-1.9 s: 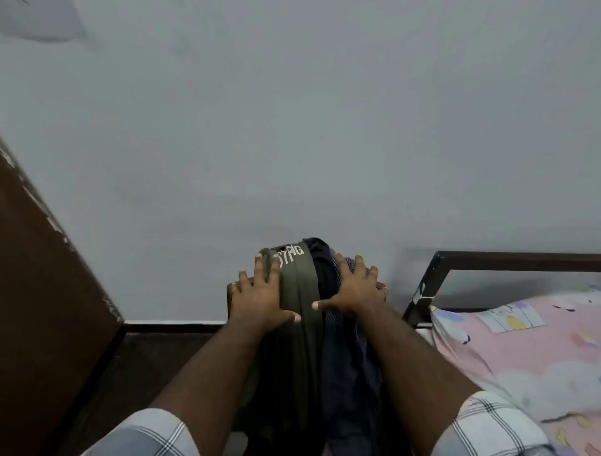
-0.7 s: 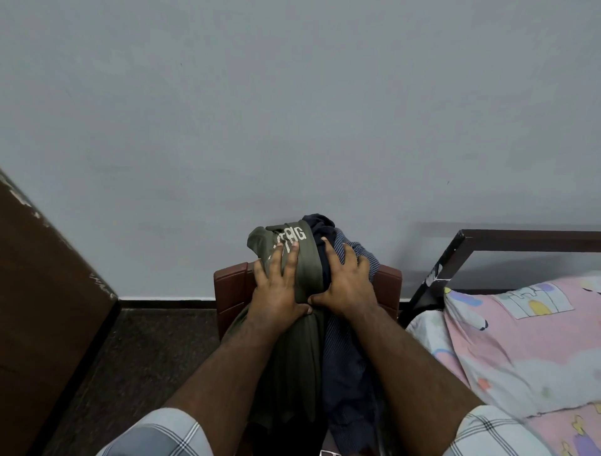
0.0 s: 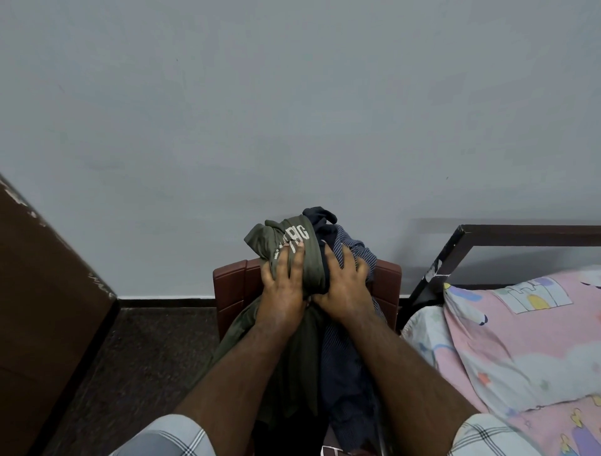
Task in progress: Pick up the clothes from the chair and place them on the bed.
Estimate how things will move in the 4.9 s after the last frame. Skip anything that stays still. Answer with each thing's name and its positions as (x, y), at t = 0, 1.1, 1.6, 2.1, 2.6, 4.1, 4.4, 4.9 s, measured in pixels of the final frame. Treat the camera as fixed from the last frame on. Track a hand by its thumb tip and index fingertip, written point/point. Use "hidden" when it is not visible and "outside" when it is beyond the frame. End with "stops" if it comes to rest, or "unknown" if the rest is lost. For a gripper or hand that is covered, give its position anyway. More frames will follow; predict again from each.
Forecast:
bundle of olive and navy clothes: (310, 320) (307, 331) (309, 318) (315, 296) (396, 285) hidden hidden hidden
left hand: (306, 297)/(298, 244) (311, 296)/(296, 247) (298, 290)/(306, 245) (306, 246)/(315, 200) (360, 185)/(393, 92) unknown
right hand: (311, 297)/(328, 244) (316, 295)/(340, 244) (337, 289)/(333, 254) (348, 247)/(337, 211) (439, 185)/(425, 115) unknown

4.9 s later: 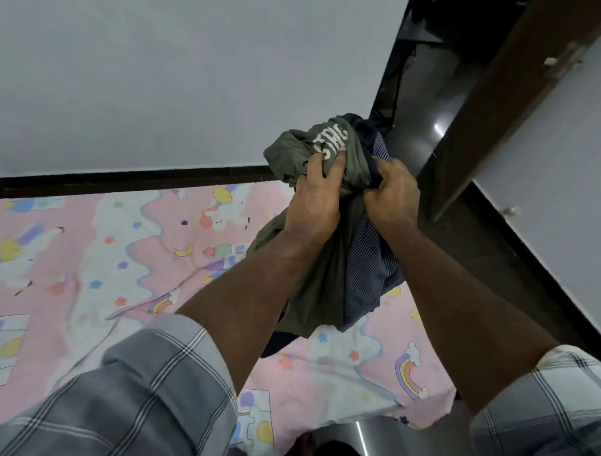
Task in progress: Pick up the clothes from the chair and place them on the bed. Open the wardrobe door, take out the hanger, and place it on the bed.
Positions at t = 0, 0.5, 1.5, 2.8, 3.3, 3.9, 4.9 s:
bundle of olive and navy clothes: (336, 230) (338, 300) (346, 297) hidden hidden hidden hidden
left hand: (328, 194)/(340, 149) (335, 301)/(326, 264) (273, 320)/(241, 297) unknown
right hand: (372, 187)/(366, 158) (351, 301)/(352, 270) (272, 326)/(261, 282) unknown

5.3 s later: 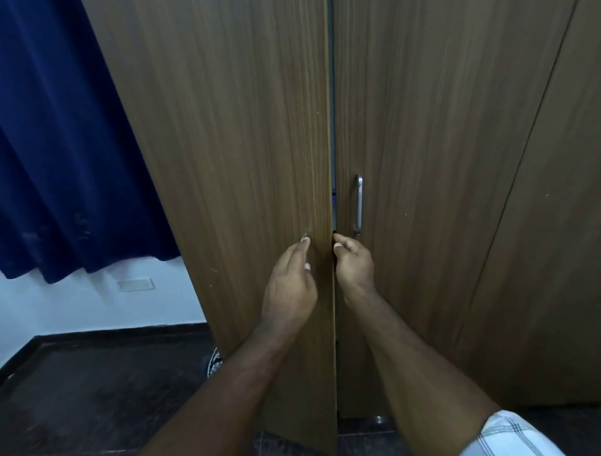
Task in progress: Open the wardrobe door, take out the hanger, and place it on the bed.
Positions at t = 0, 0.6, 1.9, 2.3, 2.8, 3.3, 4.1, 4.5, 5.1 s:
wooden wardrobe door: (249, 197) (146, 246) outside outside (175, 273) stops
wooden wardrobe door with lock: (427, 193) (427, 193) (427, 193) (427, 193) (427, 193) (427, 193) (420, 192) (431, 196) (462, 202)
left hand: (305, 266)/(305, 237) (275, 318)/(281, 278) outside outside (193, 385)/(194, 340) (311, 282)/(309, 271) (328, 185)/(342, 196) (341, 218)/(345, 212) (406, 264)/(414, 261)
right hand: (336, 245)/(334, 235) (281, 312)/(276, 299) (7, 395)/outside (18, 409)/(10, 385) (215, 378)/(231, 330) (320, 291)/(327, 265) (361, 209)/(364, 201) (368, 207)/(371, 191) (416, 252)/(422, 235)

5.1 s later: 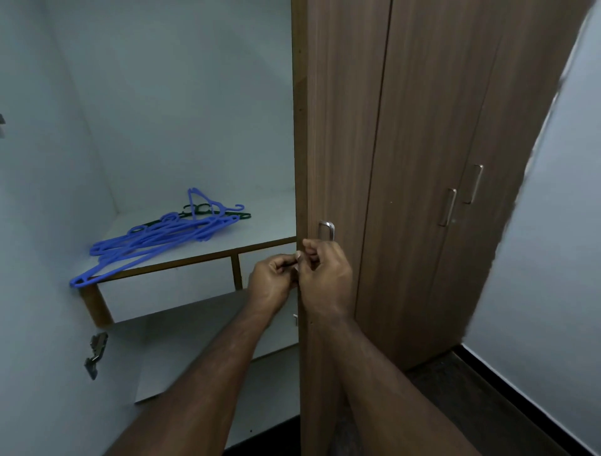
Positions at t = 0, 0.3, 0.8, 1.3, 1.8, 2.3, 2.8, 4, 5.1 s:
wooden wardrobe door with lock: (334, 212) (362, 211) (403, 208) (431, 207) (427, 209) (424, 210) (429, 206) hidden hidden
bunch of blue and green plastic hangers: (167, 235) (167, 235) (167, 235) (167, 235) (167, 235) (167, 235) (167, 235) (169, 226) (184, 213)
left hand: (297, 267)/(303, 264) (320, 274)/(334, 285) (410, 283)/(412, 280) (473, 313)/(476, 266) (439, 294)/(464, 259) (425, 296)/(442, 260) (359, 282)/(360, 246) (192, 238)/(180, 228) (174, 227)/(150, 213)
right hand: (302, 255)/(305, 240) (318, 278)/(321, 243) (392, 278)/(413, 245) (458, 270)/(487, 248) (483, 307)/(501, 261) (452, 300)/(478, 259) (364, 280)/(382, 246) (206, 229)/(211, 213) (203, 220)/(208, 217)

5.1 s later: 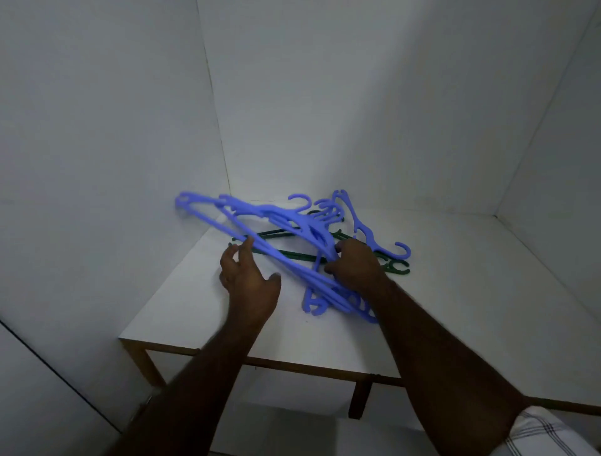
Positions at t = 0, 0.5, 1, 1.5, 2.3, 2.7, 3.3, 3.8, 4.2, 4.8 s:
bunch of blue and green plastic hangers: (300, 244) (337, 233) (337, 252) (322, 254) (303, 260) (298, 254) (286, 241) (283, 242) (281, 250) (264, 237)
left hand: (278, 273)/(249, 240) (333, 252)/(331, 257) (336, 269)/(331, 267) (317, 275)/(317, 274) (306, 273)/(303, 272) (308, 271)/(305, 267) (279, 246)/(296, 252) (292, 265)/(299, 259) (297, 275)/(301, 268) (294, 233)/(310, 243)
right hand: (327, 266)/(336, 259) (333, 261)/(343, 267) (393, 269)/(396, 263) (347, 287)/(375, 293) (354, 265)/(358, 271) (347, 252)/(351, 256) (345, 245)/(338, 255) (341, 252)/(331, 254) (316, 266)/(317, 262) (295, 254)/(310, 239)

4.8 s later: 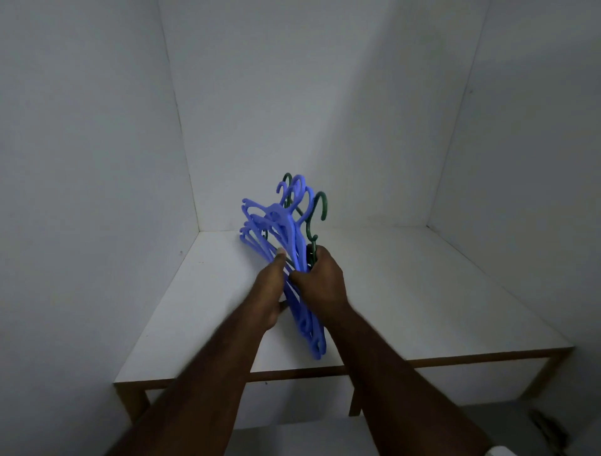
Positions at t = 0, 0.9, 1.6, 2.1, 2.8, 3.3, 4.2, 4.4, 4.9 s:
bunch of blue and green plastic hangers: (291, 249) (291, 269) (387, 262) (456, 328) hidden hidden hidden hidden hidden
left hand: (285, 252)/(299, 259) (301, 272)/(300, 263) (402, 287)/(401, 260) (486, 368)/(476, 317) unknown
right hand: (289, 270)/(300, 255) (299, 292)/(304, 267) (390, 320)/(396, 264) (454, 403)/(461, 326) unknown

